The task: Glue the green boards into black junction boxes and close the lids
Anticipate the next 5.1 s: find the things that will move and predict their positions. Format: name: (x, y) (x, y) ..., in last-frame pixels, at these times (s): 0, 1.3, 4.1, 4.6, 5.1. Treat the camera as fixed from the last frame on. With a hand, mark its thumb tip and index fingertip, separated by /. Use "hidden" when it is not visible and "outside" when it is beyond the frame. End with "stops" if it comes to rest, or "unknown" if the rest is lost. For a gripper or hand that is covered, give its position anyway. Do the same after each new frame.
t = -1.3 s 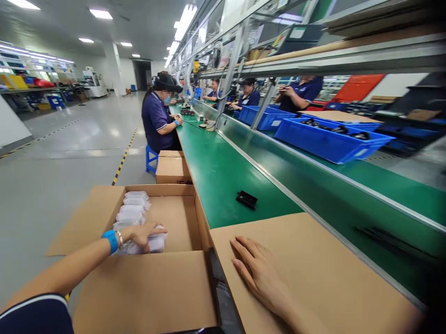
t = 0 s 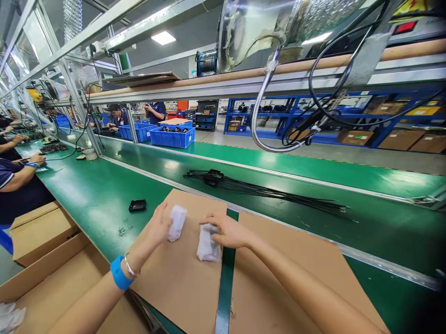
bunch of white wrapping sheets: (209, 243) (216, 112) hidden hidden (151, 289)
white wrapping sheet: hidden hidden hidden (52, 327) (46, 265)
left hand: (175, 218)/(172, 201) (195, 242)/(188, 215) outside (52, 315)/(47, 315) (38, 250)/(34, 252)
right hand: (215, 238)/(200, 228) (225, 87)/(215, 102) unknown

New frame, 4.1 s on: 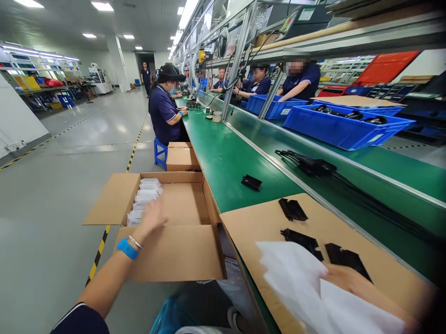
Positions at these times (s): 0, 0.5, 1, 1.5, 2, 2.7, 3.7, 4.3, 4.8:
bunch of white wrapping sheets: hidden hidden (294, 283) (241, 233) (227, 156) (232, 195) (237, 212) (229, 215) (276, 176)
white wrapping sheet: hidden (175, 212) (186, 179) (185, 197) hidden hidden hidden hidden hidden
white wrapping sheet: hidden hidden hidden hidden hidden (178, 209) (178, 199) (185, 184) hidden
left hand: (179, 220)/(175, 211) (177, 207)/(174, 204) (186, 169)/(183, 168) (200, 167)/(194, 170) unknown

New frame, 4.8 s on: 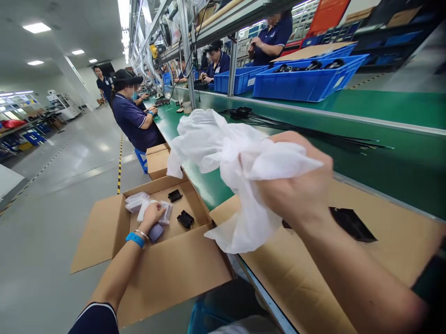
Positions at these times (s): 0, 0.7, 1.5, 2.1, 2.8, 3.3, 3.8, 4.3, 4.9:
bunch of white wrapping sheets: (233, 167) (229, 186) (239, 118) (231, 170) (236, 171) (242, 178) (245, 183) (203, 190) (304, 126)
white wrapping sheet: hidden hidden hidden (159, 211) (162, 209) (163, 202) (164, 194) hidden hidden
left hand: (165, 203)/(162, 202) (167, 192)/(166, 191) (159, 202)/(156, 200) (162, 206)/(159, 205) (164, 201)/(162, 200) unknown
right hand: (249, 162)/(258, 156) (242, 183)/(245, 182) (275, 99)/(283, 111) (246, 165)/(251, 165) (253, 165)/(261, 163) (258, 172)/(263, 171) (256, 175)/(259, 174) (196, 173)/(199, 147) (286, 144)/(304, 141)

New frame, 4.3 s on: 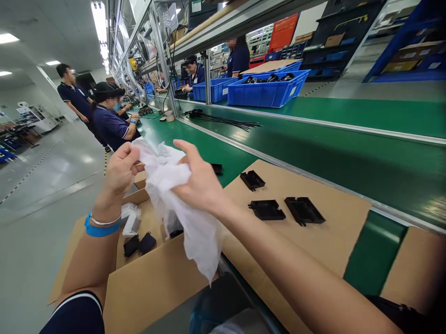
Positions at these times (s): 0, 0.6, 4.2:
bunch of white wrapping sheets: (178, 195) (233, 139) hidden
left hand: (142, 148)/(142, 155) (139, 216)/(138, 214) (103, 192)/(101, 195)
right hand: (170, 180)/(171, 157) (226, 152)/(235, 149) unknown

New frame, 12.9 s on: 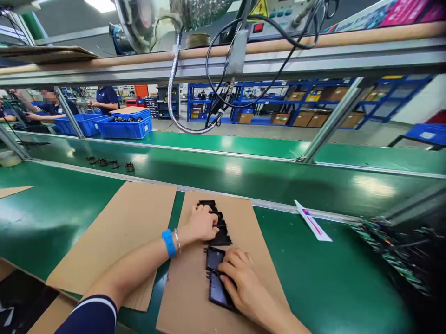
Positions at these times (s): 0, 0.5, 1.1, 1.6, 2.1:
black plastic lid: (220, 289) (215, 283) (210, 275) hidden hidden
left hand: (218, 229)/(215, 221) (221, 230)/(219, 214) (217, 233)/(217, 220) (209, 228)/(211, 216) (253, 214)/(260, 199)

